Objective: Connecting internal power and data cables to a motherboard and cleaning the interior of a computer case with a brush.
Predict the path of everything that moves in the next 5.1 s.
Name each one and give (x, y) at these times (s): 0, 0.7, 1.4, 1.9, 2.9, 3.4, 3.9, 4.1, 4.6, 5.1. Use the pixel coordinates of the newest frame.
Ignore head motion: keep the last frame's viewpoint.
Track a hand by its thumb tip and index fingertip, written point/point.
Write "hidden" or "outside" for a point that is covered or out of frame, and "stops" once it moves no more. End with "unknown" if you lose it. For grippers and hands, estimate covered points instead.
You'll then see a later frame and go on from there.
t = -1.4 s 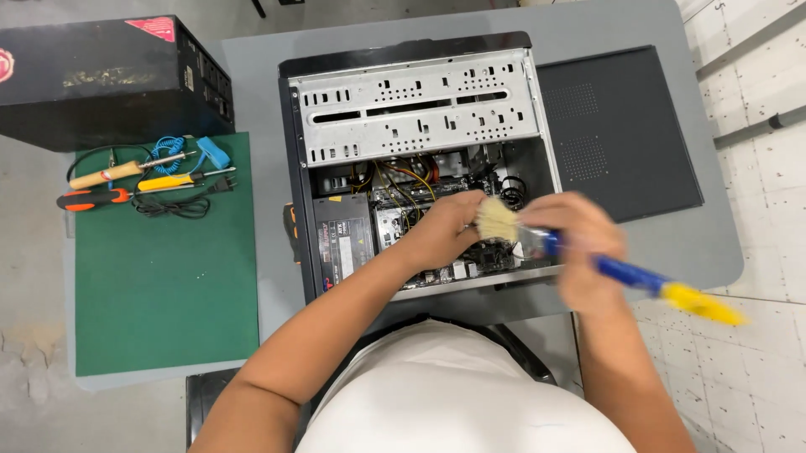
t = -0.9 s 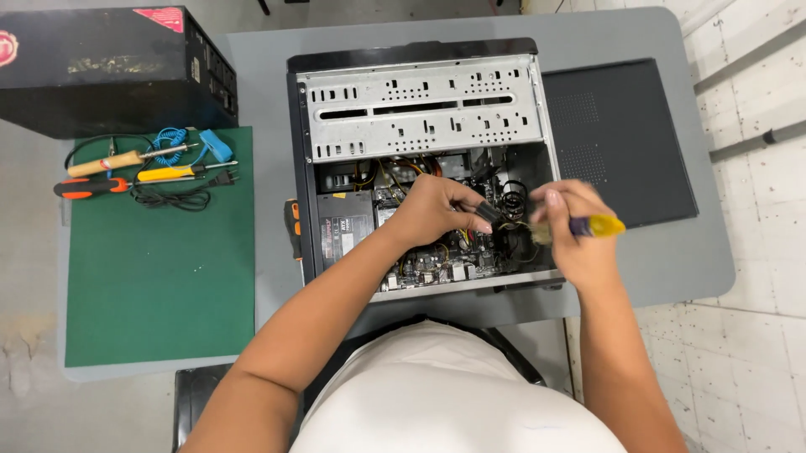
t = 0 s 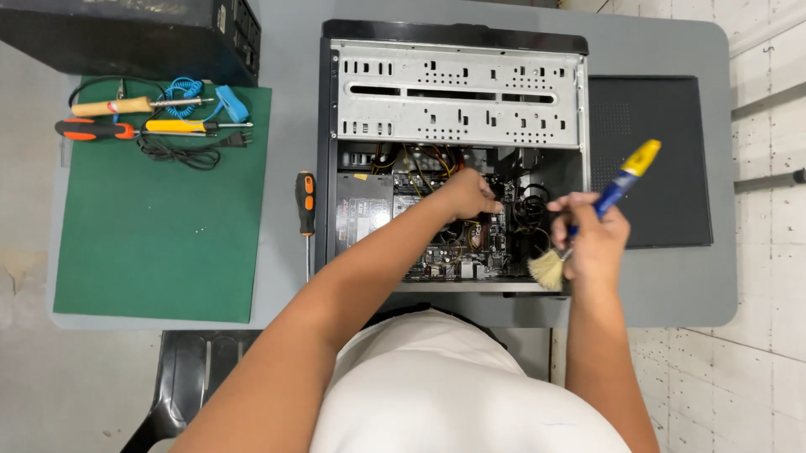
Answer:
paintbrush with blue and yellow handle: (600, 209) (598, 211) (596, 211) (597, 211) (543, 194) (546, 180) stops
black internal cable with connector: (496, 199) (496, 185) (496, 183) (497, 183) (503, 182) stops
left hand: (502, 210)/(493, 201) (509, 192)/(480, 180) (508, 188)/(490, 181) (509, 188)/(490, 181) (509, 189)/(496, 183) stops
right hand: (575, 197)/(567, 201) (573, 199)/(565, 206) (574, 199)/(568, 211) (573, 199)/(568, 213) (519, 200)/(527, 187) (522, 198)/(536, 174) (516, 194)/(536, 174) (515, 193)/(534, 172) (520, 197)/(533, 178) (518, 196)/(527, 180)

